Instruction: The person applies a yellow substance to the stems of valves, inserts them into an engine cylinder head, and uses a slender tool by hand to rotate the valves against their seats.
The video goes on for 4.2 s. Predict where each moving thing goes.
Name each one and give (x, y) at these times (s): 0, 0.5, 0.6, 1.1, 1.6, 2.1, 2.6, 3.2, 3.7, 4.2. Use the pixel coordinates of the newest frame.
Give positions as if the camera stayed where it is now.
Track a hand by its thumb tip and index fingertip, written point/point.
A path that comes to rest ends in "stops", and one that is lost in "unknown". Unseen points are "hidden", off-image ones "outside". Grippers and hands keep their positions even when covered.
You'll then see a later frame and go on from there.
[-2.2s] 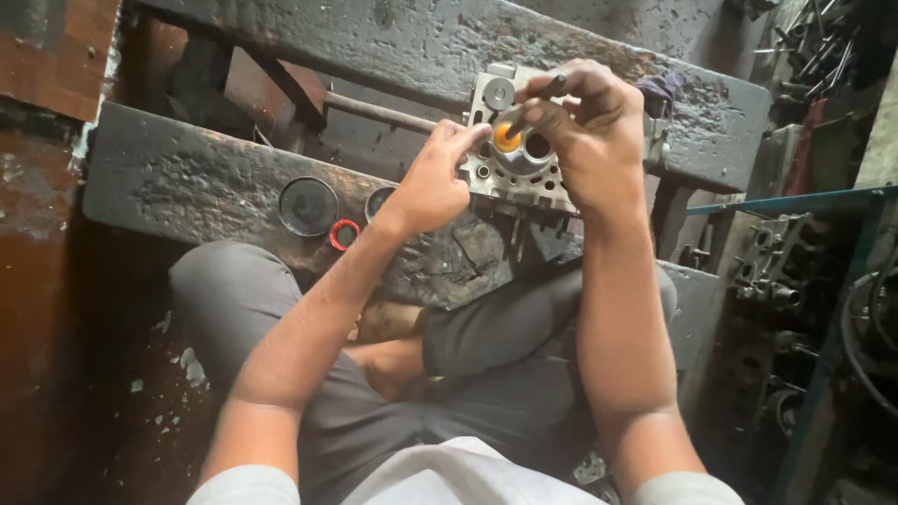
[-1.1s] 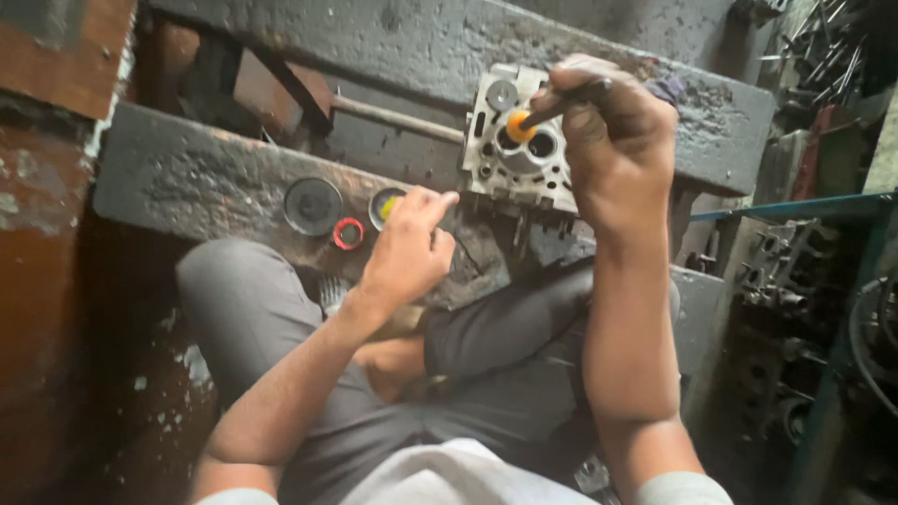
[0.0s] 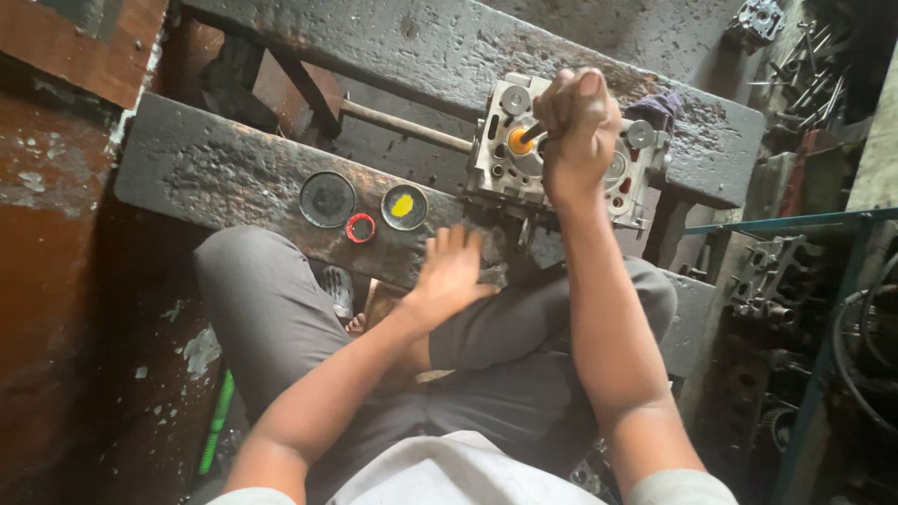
dark valve lapping stick with orange suction cup: (536, 130) (535, 125) (538, 124) (551, 118) (549, 114) (547, 119) (567, 99) (570, 90) (550, 107) (552, 109)
left hand: (490, 292)/(473, 246) (380, 270)/(355, 231) (376, 267)/(352, 224) (373, 268)/(354, 219) (373, 266)/(353, 219) (385, 257)/(363, 209) (505, 212)/(498, 136) (510, 206)/(491, 139) (490, 285)/(488, 257) (491, 273)/(487, 252)
right hand: (603, 83)/(575, 119) (543, 112)/(564, 66) (544, 118)/(565, 65) (558, 123)/(568, 72) (526, 116)/(565, 88) (551, 122)/(566, 74) (549, 107)/(585, 77) (557, 97)/(586, 76) (551, 121)/(578, 66) (519, 118)/(559, 84)

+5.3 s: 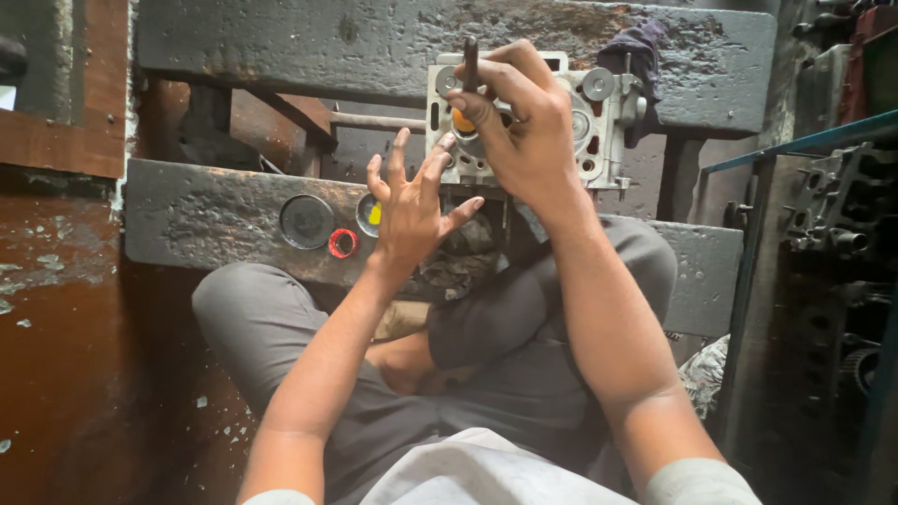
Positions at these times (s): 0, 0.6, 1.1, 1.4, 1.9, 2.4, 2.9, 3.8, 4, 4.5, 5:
dark valve lapping stick with orange suction cup: (469, 81) (472, 81) (472, 82) (472, 83) (473, 111) (453, 149) (453, 144) (449, 129) (493, 117) (492, 129) (482, 133)
left hand: (483, 201)/(445, 145) (478, 201)/(449, 150) (479, 198)/(451, 146) (483, 192)/(449, 141) (479, 309)/(479, 266) (474, 288)/(481, 278) (467, 288)/(472, 273) (404, 4)/outside (528, 210)/(481, 66) (534, 258)/(478, 100) (494, 199)/(442, 75)
right hand: (453, 95)/(461, 71) (454, 95)/(462, 71) (454, 98)/(462, 75) (459, 101)/(464, 77) (470, 131)/(473, 76) (453, 66)/(445, 124) (459, 36)/(480, 101) (507, 63)/(495, 15) (565, 13)/outside (560, 7)/outside (535, 39)/outside

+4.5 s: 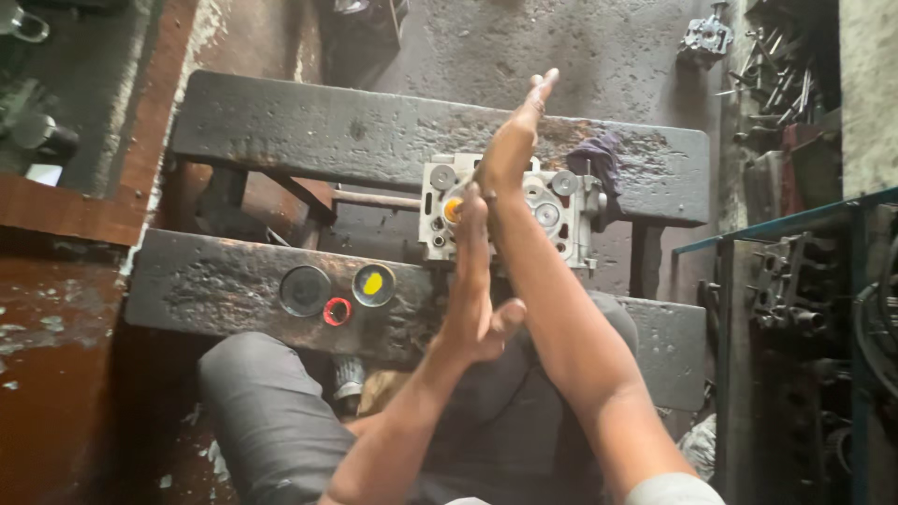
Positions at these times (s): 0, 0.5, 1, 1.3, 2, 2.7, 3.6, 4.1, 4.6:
dark valve lapping stick with orange suction cup: (473, 191) (466, 194) (450, 185) (467, 187) (428, 202) (461, 184) stops
left hand: (502, 287)/(459, 169) (470, 241)/(432, 151) (391, 145)/(431, 95) (459, 226)/(449, 139) (385, 114)/(413, 61) (451, 260)/(441, 182) (416, 311)/(383, 270) (418, 313)/(387, 274) (419, 316)/(390, 277)
right hand: (524, 104)/(558, 78) (507, 126)/(537, 91) (479, 139)/(508, 99) (512, 111)/(539, 80) (463, 168)/(477, 132) (516, 101)/(537, 75) (566, 141)/(534, 153) (571, 137)/(542, 150) (565, 139)/(533, 152)

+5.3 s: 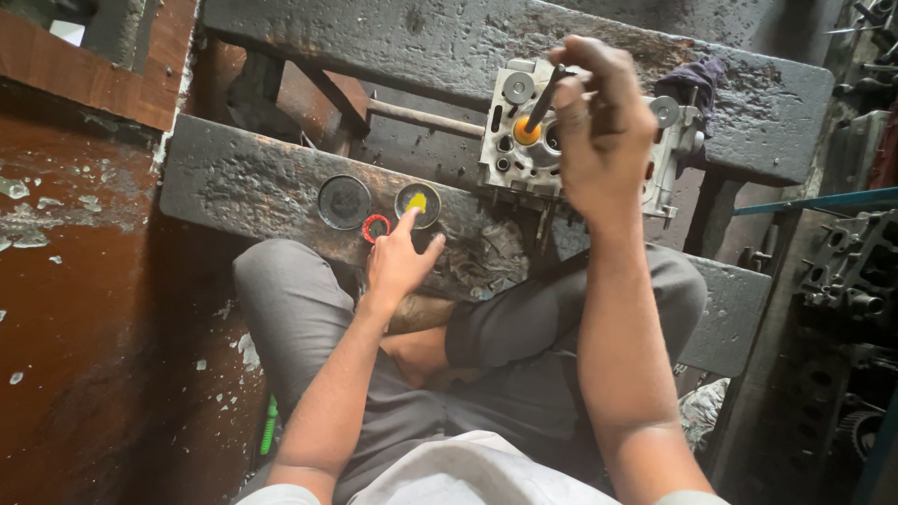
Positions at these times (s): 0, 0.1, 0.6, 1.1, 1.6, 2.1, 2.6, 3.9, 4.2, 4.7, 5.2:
left hand: (439, 239)/(413, 206) (432, 237)/(419, 212) (421, 242)/(420, 214) (422, 254)/(417, 211) (419, 257)/(417, 213) (423, 251)/(424, 219) (471, 176)/(496, 130) (473, 180)/(505, 112) (473, 173)/(502, 118) (476, 174)/(497, 116) (449, 181)/(462, 114)
right hand: (564, 83)/(569, 49) (539, 97)/(551, 48) (549, 83)/(552, 66) (522, 101)/(566, 68) (555, 80)/(572, 73) (549, 82)/(566, 78) (529, 104)/(556, 40) (566, 78)/(563, 61) (535, 90)/(543, 82) (541, 91)/(541, 71) (517, 98)/(545, 92)

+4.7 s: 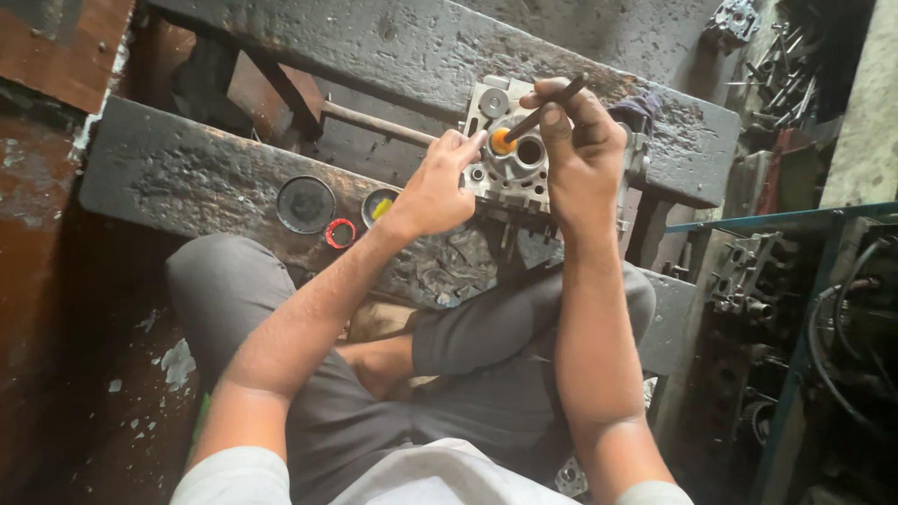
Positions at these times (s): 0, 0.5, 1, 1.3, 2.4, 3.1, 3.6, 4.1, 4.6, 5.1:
dark valve lapping stick with orange suction cup: (537, 114) (525, 125) (517, 129) (509, 142) (540, 138) (544, 132) (565, 125) (555, 113) (557, 112) (541, 118)
left hand: (459, 188)/(481, 134) (438, 192)/(455, 129) (484, 290)/(478, 255) (483, 273)/(480, 264) (544, 80)/(544, 15) (551, 173)/(537, 76) (561, 198)/(562, 77) (550, 163)/(538, 62) (523, 78)/outside (520, 254)/(490, 178)
right hand: (538, 112)/(537, 95) (514, 117)/(537, 114) (508, 116)/(532, 119) (583, 37)/(560, 108) (594, 80)/(612, 45) (594, 80)/(595, 64) (637, 25)/(655, 7) (603, 45)/(609, 26) (586, 48)/(617, 24) (592, 37)/(582, 30)

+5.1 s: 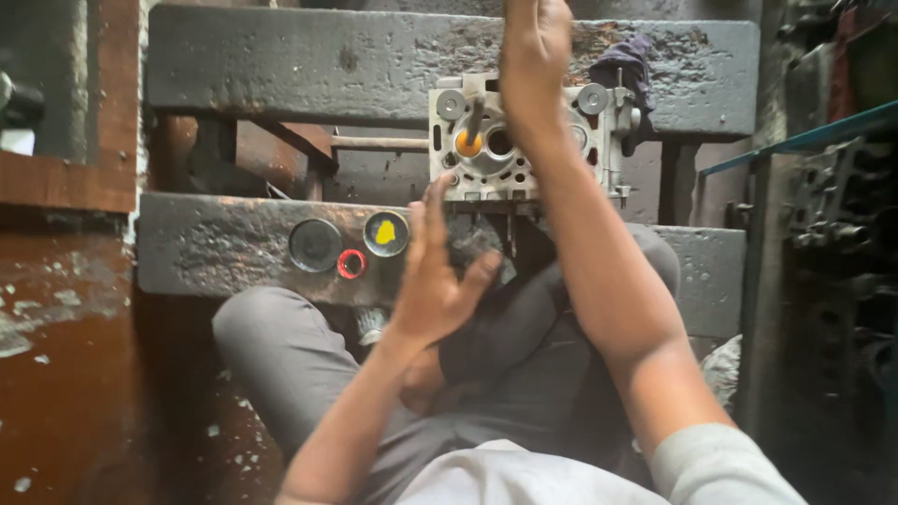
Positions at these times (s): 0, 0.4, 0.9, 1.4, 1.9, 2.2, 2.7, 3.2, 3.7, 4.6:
dark valve lapping stick with orange suction cup: (474, 119) (462, 152) (455, 158) (457, 164) (433, 153) (467, 139) (438, 146) (451, 141) (456, 147) (448, 137)
left hand: (487, 258)/(442, 189) (434, 276)/(424, 258) (441, 284)/(426, 269) (446, 286)/(428, 277) (450, 286)/(434, 278) (449, 288)/(434, 278) (450, 294)/(432, 284) stops
right hand: (523, 15)/(517, 8) (446, 125)/(441, 125) (456, 142)/(465, 126) (466, 143)/(463, 131) (427, 131)/(418, 114) (454, 107)/(452, 112) (468, 118)/(464, 113) (469, 119)/(481, 107) (453, 126)/(463, 108) (459, 133)/(455, 90)

